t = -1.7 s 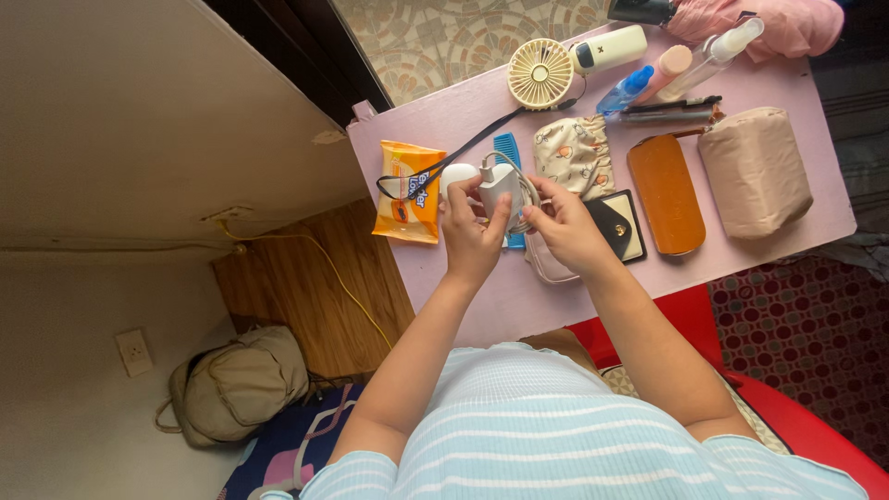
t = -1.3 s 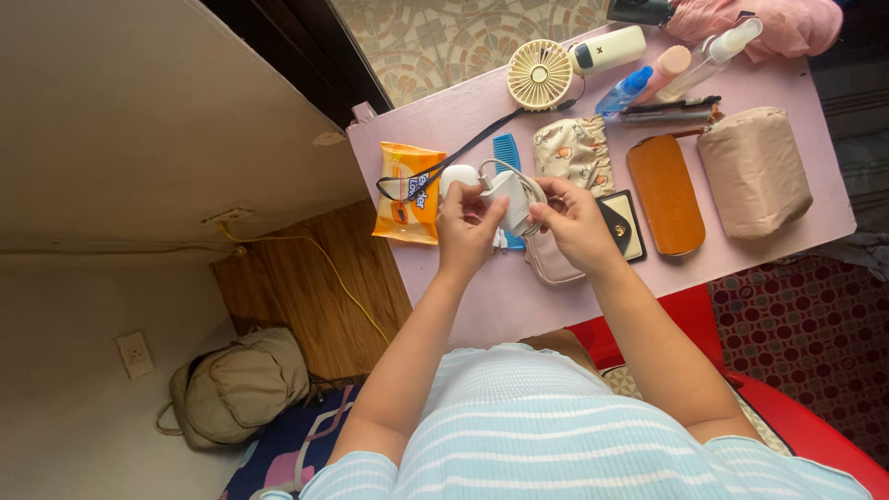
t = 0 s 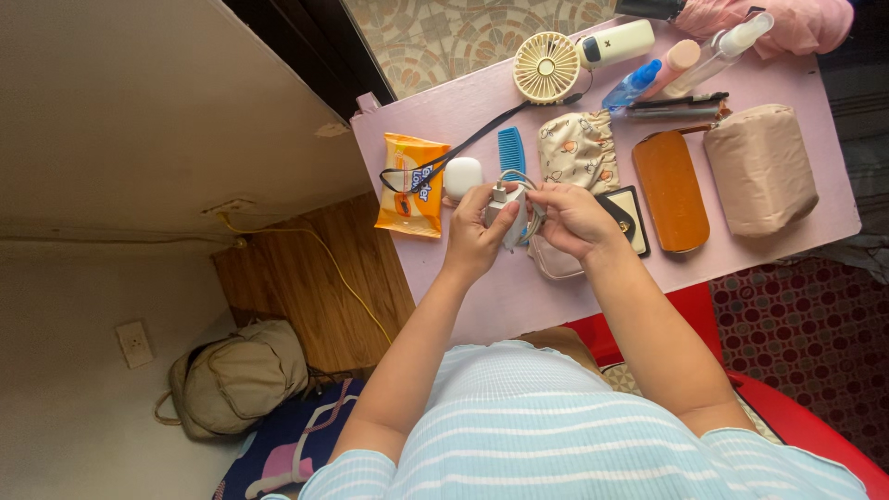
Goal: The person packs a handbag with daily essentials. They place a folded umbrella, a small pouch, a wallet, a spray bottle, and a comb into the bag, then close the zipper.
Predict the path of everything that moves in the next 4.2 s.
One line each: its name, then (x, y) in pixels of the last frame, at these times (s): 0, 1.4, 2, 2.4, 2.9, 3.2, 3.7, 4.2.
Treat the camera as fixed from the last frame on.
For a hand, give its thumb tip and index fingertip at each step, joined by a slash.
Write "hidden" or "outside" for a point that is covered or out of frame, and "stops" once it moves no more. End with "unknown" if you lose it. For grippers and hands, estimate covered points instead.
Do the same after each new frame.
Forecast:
white charger with coiled cable: (510, 211) (512, 218) (514, 224) (524, 228) (523, 230) (520, 230) (522, 219) (520, 214)
left hand: (516, 205)/(510, 186) (531, 245)/(511, 198) (529, 256)/(514, 208) (507, 220)/(513, 210) (512, 217)/(515, 211) (512, 216)/(514, 208) (530, 244)/(519, 199) (521, 238)/(510, 198)
right hand: (534, 190)/(526, 191) (519, 204)/(515, 198) (521, 208)/(518, 203) (528, 208)/(523, 204) (525, 210)/(522, 205) (525, 210)/(521, 206) (525, 198)/(523, 197) (530, 204)/(522, 193)

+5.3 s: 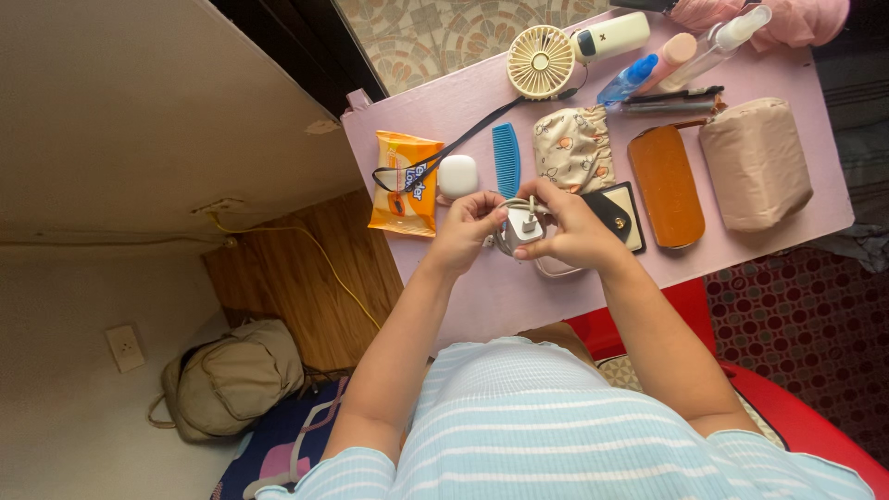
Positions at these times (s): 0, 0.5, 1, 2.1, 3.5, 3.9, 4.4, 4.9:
white charger with coiled cable: (522, 225) (517, 231) (523, 214) (517, 211) (515, 214) (516, 223) (503, 244) (508, 258)
left hand: (505, 210)/(507, 207) (503, 227)/(504, 218) (513, 219)/(509, 197) (523, 232)/(513, 189) (523, 221)/(504, 182) (512, 223)/(499, 200) (521, 265)/(486, 221) (525, 278)/(497, 245)
right hand: (517, 258)/(517, 202) (511, 267)/(509, 209) (512, 247)/(524, 196) (528, 200)/(526, 191) (532, 228)/(534, 180) (534, 230)/(534, 203) (532, 239)/(530, 221) (525, 254)/(531, 241)

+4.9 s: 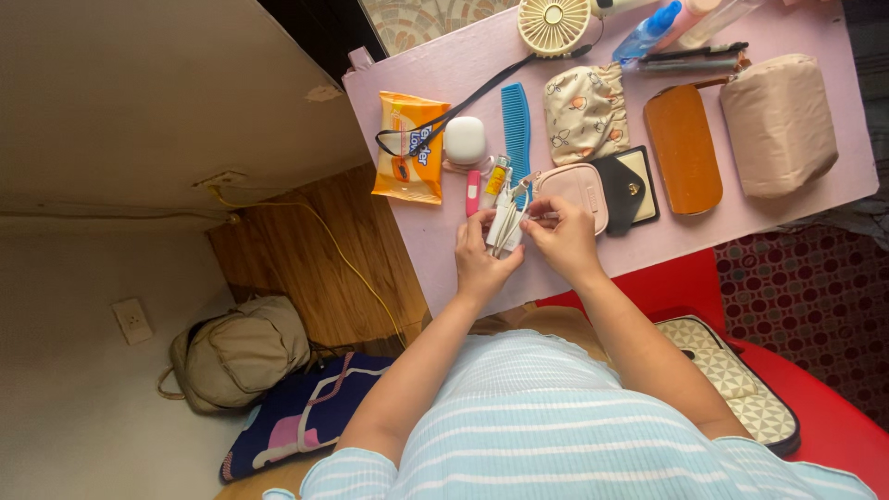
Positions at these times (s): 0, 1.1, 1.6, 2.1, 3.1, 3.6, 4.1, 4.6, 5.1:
cream patterned handbag: (720, 382) (720, 382) (720, 382) (720, 382) (821, 441) (807, 435) (810, 424) (812, 403) (815, 382)
left hand: (523, 247)/(495, 212) (504, 226)/(490, 210) (512, 208)/(509, 205) (573, 214)/(570, 211) (736, 405)/(741, 396) (719, 431)/(723, 408) (714, 404)/(716, 385) (719, 387)/(713, 376) (716, 374)/(705, 360)
right hand: (524, 222)/(530, 209) (526, 217)/(526, 207) (538, 205)/(541, 202) (598, 220)/(595, 220) (748, 437)/(759, 440) (722, 440)/(751, 438) (714, 412)/(735, 402) (700, 392)/(718, 374) (713, 385)/(724, 367)

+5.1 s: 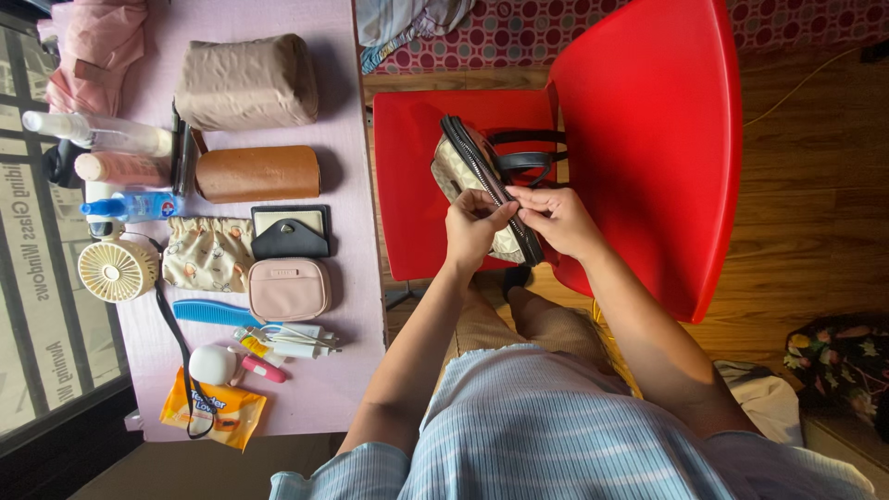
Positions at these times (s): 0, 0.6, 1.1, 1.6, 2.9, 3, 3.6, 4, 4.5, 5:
cream patterned handbag: (485, 181) (497, 186) (496, 186) (522, 191) (524, 197) (526, 197) (530, 195) (546, 199) (533, 196) (536, 186)
left hand: (511, 205)/(496, 205) (486, 216)/(485, 208) (437, 229)/(434, 216) (450, 229)/(445, 226) (469, 230)/(455, 189) (469, 229)/(454, 188) (455, 223)/(457, 213) (439, 220)/(444, 206) (447, 226)/(446, 195) (479, 215)/(463, 188)
right hand: (521, 212)/(509, 192) (544, 197)/(543, 170) (576, 169)/(579, 153) (605, 191)/(614, 171) (483, 235)/(475, 210) (491, 232)/(478, 212) (546, 215)/(556, 206) (581, 224)/(570, 209) (532, 224)/(532, 204) (495, 238)/(493, 224)

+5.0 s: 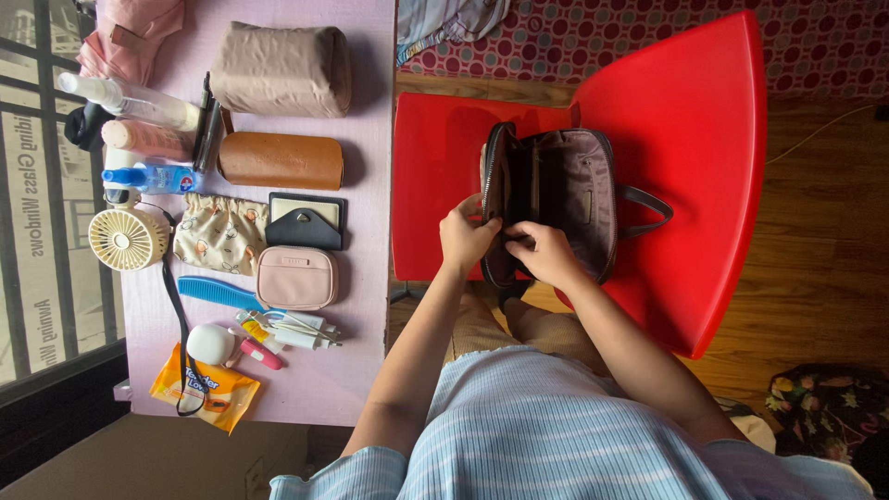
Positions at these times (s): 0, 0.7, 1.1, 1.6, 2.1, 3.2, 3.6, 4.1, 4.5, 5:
cream patterned handbag: (546, 201) (529, 193) (522, 200) stops
pink folded umbrella: (122, 42) (122, 42) (122, 42) (122, 42) (122, 42) outside outside outside (332, 72) (514, 150)
left hand: (495, 221)/(482, 193) (510, 214)/(489, 185) (472, 188)/(471, 183) (297, 164)/(294, 158) (47, 119)/(39, 109) (33, 67)/(10, 42) outside outside (331, 99)/(329, 47) (503, 187)/(503, 128)
right hand: (508, 246)/(507, 232) (522, 230)/(520, 222) (501, 191)/(496, 189) (343, 158)/(338, 157) (162, 76)/(157, 71) outside outside outside (343, 138)/(355, 78) (492, 165)/(507, 136)

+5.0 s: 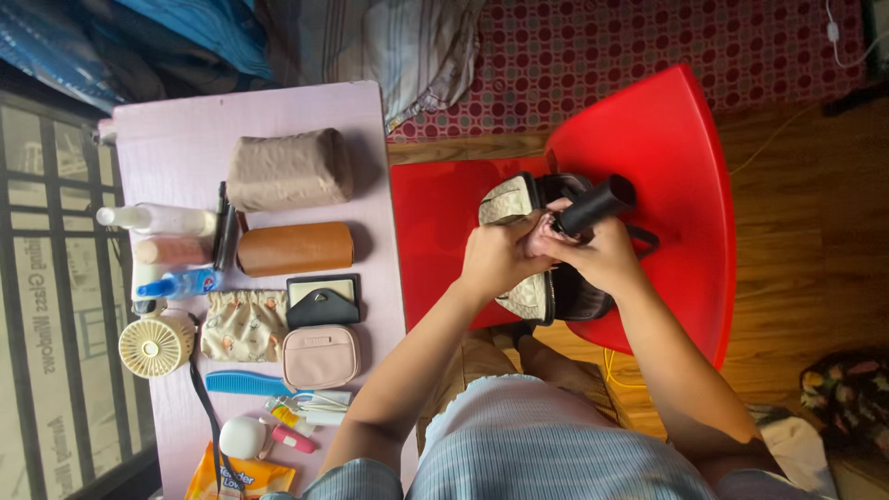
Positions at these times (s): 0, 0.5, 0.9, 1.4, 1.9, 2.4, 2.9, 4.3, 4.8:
cream patterned handbag: (545, 250) (545, 243) (542, 240) (541, 235) (539, 234) (542, 237) (537, 236) stops
pink folded umbrella: (558, 229) (680, 236) (687, 248) (668, 257) (640, 259) (609, 278) (595, 293) (620, 293) (620, 293)
left hand: (552, 262)/(541, 209) (598, 289)/(521, 236) (552, 279)/(558, 236) (506, 287)/(505, 252) (505, 286)/(505, 257) (506, 286)/(510, 240) (516, 287)/(517, 235) (521, 293)/(523, 244) (526, 294)/(526, 245)
right hand: (539, 243)/(546, 215) (690, 251)/(729, 233) (679, 264)/(723, 251) (656, 271)/(675, 247) (623, 266)/(638, 247) (585, 284)/(593, 270) (573, 294)/(581, 283) (637, 285)/(653, 267) (629, 267)/(631, 249)

